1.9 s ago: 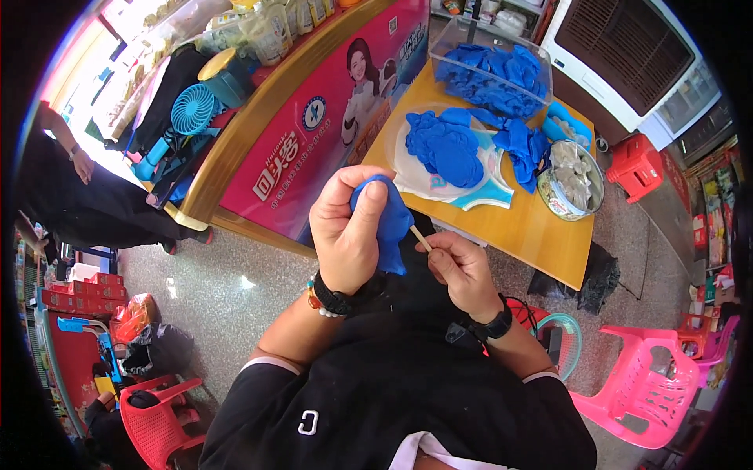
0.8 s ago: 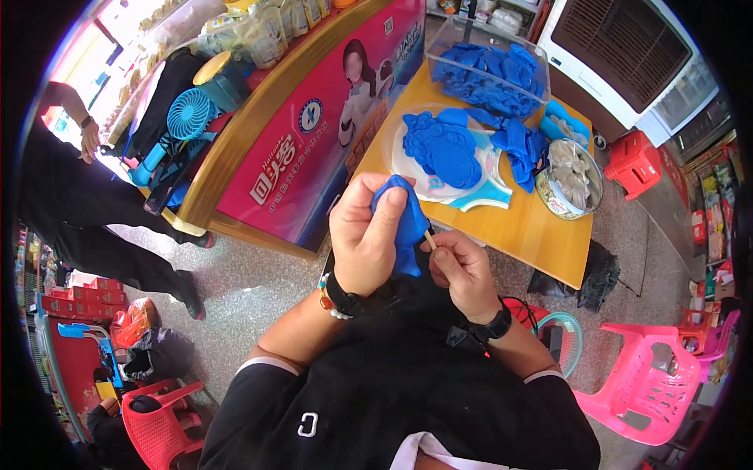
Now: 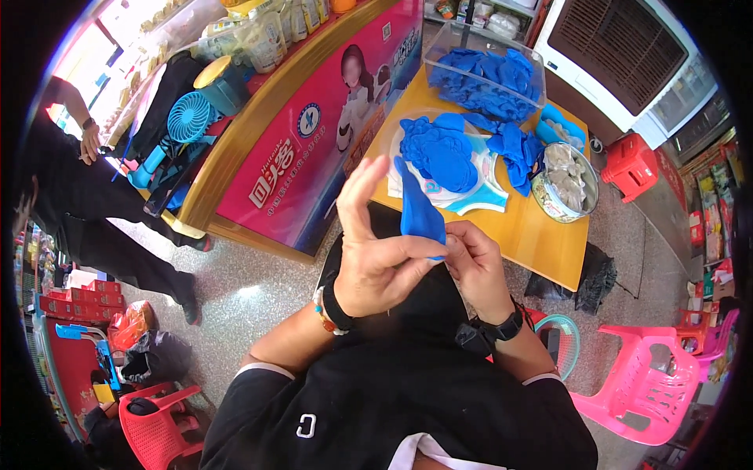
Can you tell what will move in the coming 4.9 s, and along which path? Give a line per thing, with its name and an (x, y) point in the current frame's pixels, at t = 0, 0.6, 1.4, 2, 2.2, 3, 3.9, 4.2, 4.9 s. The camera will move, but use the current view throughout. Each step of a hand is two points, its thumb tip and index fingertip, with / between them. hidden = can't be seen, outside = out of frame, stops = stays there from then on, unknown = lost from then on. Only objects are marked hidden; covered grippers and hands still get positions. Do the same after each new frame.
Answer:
blue fabric piece: (419, 214) (398, 218) (386, 216) (395, 221) (381, 212) (397, 224) (380, 223) (382, 224) (389, 224)
wooden stick: (424, 238) (422, 235) (416, 234) (418, 240) (415, 233) (414, 237) (406, 239) (407, 243) (417, 245)
left hand: (431, 254)/(433, 246) (391, 208)/(384, 225) (358, 192)/(370, 198) (390, 204)/(392, 217) (359, 186)/(386, 181) (381, 194)/(403, 194) (344, 193)/(375, 178) (339, 194)/(365, 193) (356, 189)/(375, 194)
right hand: (446, 240)/(438, 235) (434, 247)/(432, 241) (430, 253)/(426, 248) (432, 258)/(422, 263) (427, 250)/(426, 245) (430, 244)/(425, 240) (421, 255)/(415, 259) (420, 261)/(413, 267) (427, 257)/(416, 266)

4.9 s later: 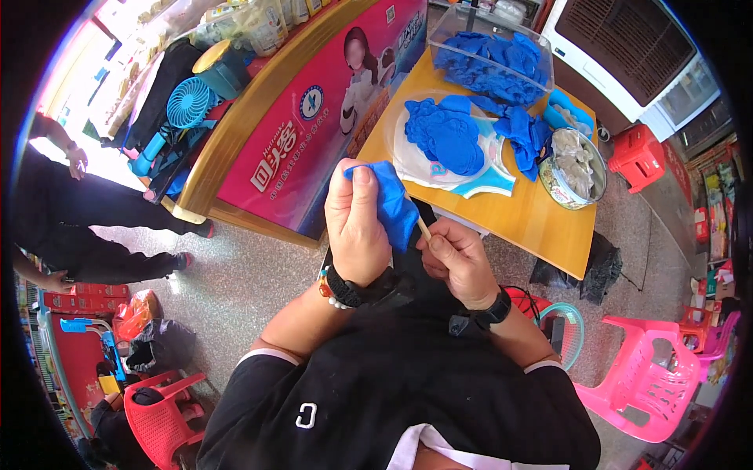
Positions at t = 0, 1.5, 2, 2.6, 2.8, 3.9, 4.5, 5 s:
blue fabric piece: (393, 206) (396, 216) (401, 209) (396, 228) (407, 224) stops
left hand: (359, 169)/(378, 174) (367, 167)/(370, 164) (366, 176)/(376, 171) (362, 183)/(383, 187) (381, 186)/(390, 195) (386, 183)/(398, 190) (371, 192)/(388, 195) (374, 186)/(391, 191)
right hand: (432, 241)/(422, 250) (428, 236)/(421, 243) (430, 228)/(427, 225) (426, 248)/(417, 252) (425, 248)/(416, 254) (428, 237)/(427, 234) (427, 238)/(427, 232) (423, 251)/(415, 256)

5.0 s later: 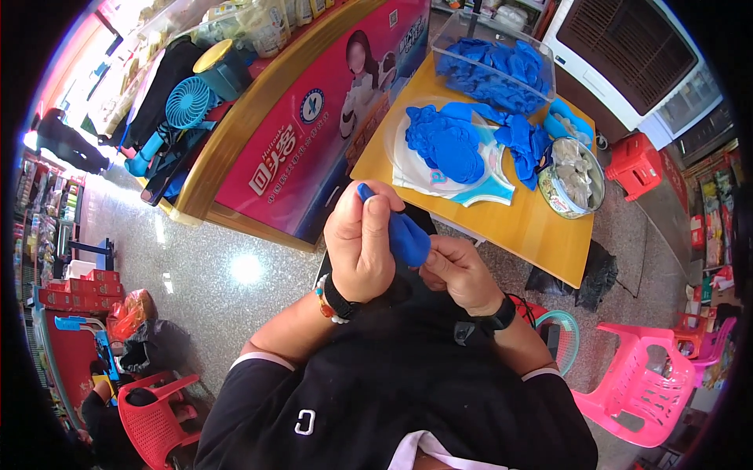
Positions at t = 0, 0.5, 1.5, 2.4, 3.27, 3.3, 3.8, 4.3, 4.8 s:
blue fabric piece: (406, 236) (413, 232) (401, 187) (397, 181) (404, 191) (403, 194) (410, 204) (410, 196) (424, 193)
wooden stick: hidden hidden (419, 217) (433, 211) (434, 219) (433, 219) (512, 143) (521, 154) (553, 169)
left hand: (377, 195)/(394, 200) (394, 189)/(409, 199) (369, 181)/(379, 193) (399, 197)/(400, 208) (373, 178)/(381, 184) (365, 172)/(373, 176) (384, 177)/(391, 179) (402, 178)/(403, 167) (381, 177)/(387, 148)
right hand: (423, 259)/(415, 265) (433, 246)/(426, 253) (443, 235)/(446, 226) (442, 222)/(439, 221) (446, 228)/(445, 224) (446, 228)/(446, 224) (458, 194)/(442, 190) (448, 193)/(445, 197) (469, 190)/(467, 180)

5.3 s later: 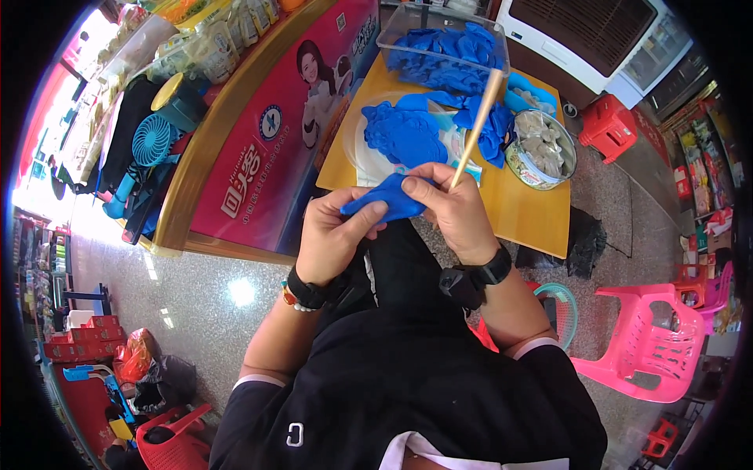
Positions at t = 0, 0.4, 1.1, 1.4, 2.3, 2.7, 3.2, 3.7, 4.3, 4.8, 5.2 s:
blue fabric piece: (386, 199) (386, 197) (489, 121) (489, 121) hidden hidden hidden hidden hidden hidden hidden
wooden stick: (475, 130) (470, 141) (483, 127) (468, 137) (475, 160) stops
blue fabric piece: hidden hidden (415, 132) (415, 132) (415, 132) (403, 134) (404, 143) (409, 148) (416, 322) outside (427, 465)
left hand: (382, 206)/(384, 195) (367, 183)/(375, 189) (370, 190)/(373, 192) (377, 197)/(379, 198) (383, 197)/(388, 200) (380, 189)/(385, 189) (386, 168)/(393, 168) (381, 183)/(386, 187) (390, 218)/(389, 217) (376, 251)/(386, 245) (388, 254)/(382, 261)
right hand: (409, 180)/(403, 177) (407, 182)/(406, 186) (481, 156)/(496, 143) (470, 160)/(477, 144) (415, 157)/(420, 153) (414, 160)/(419, 157) (406, 183)/(415, 178) (410, 187)/(408, 190) (410, 212)/(418, 221) (408, 241)/(417, 246) (407, 259)/(403, 253)

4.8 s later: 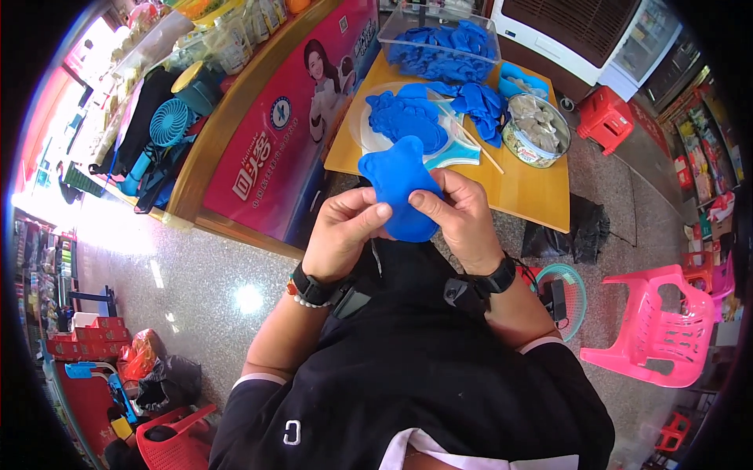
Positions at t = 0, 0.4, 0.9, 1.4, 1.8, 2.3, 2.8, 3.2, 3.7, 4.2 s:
blue fabric piece: (402, 189) (446, 199) (476, 202) (546, 230) hidden hidden (303, 104) (376, 109) (402, 112) (411, 97)
left hand: (381, 203)/(392, 199) (393, 206)/(388, 213) (371, 203)/(390, 206) (387, 207)/(398, 202) (396, 224)/(394, 228) (394, 214)/(405, 211) (396, 187)/(402, 187) (391, 191)/(401, 181) (409, 191)/(413, 178) (400, 181)/(399, 176)
right hand: (412, 193)/(420, 201) (411, 207)/(407, 205) (415, 200)/(413, 193) (423, 189)/(411, 187) (416, 213)/(409, 197) (424, 199)/(419, 198) (418, 176)/(421, 182) (409, 177)/(421, 188) (412, 177)/(424, 188) (421, 181)/(425, 186)

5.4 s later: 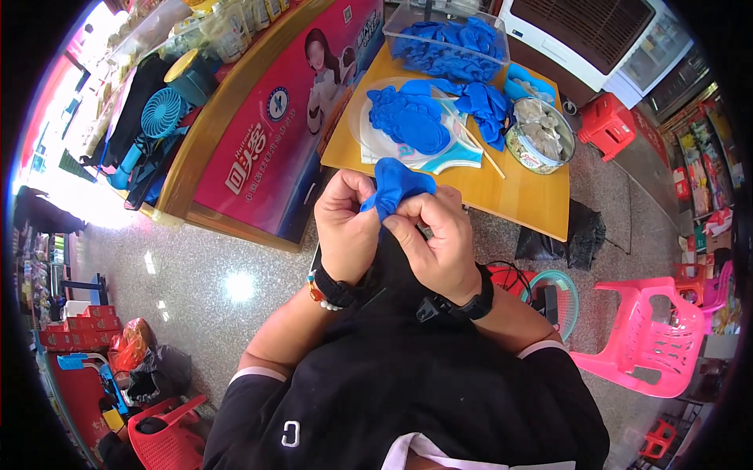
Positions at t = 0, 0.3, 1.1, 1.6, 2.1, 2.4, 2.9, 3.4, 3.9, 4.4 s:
blue fabric piece: (394, 187) (387, 180) (373, 194) (379, 180) (404, 194) (399, 183) (395, 171) (386, 170) (374, 163) (388, 158)
left hand: (388, 194)/(371, 197) (393, 185)/(384, 168) (379, 180)/(385, 169) (377, 181)/(380, 169) (389, 185)/(406, 180) (389, 170)/(406, 163) (398, 183)/(396, 171) (381, 169)/(378, 154) (370, 158)/(361, 149) (385, 166)/(363, 152)
right hand: (385, 224)/(402, 218) (386, 220)/(398, 226) (389, 197)/(398, 202) (390, 193)/(400, 194) (407, 175)/(411, 175) (413, 173)/(421, 169) (419, 171)/(422, 170) (402, 194)/(403, 193) (392, 210)/(392, 203) (399, 179)/(405, 177)

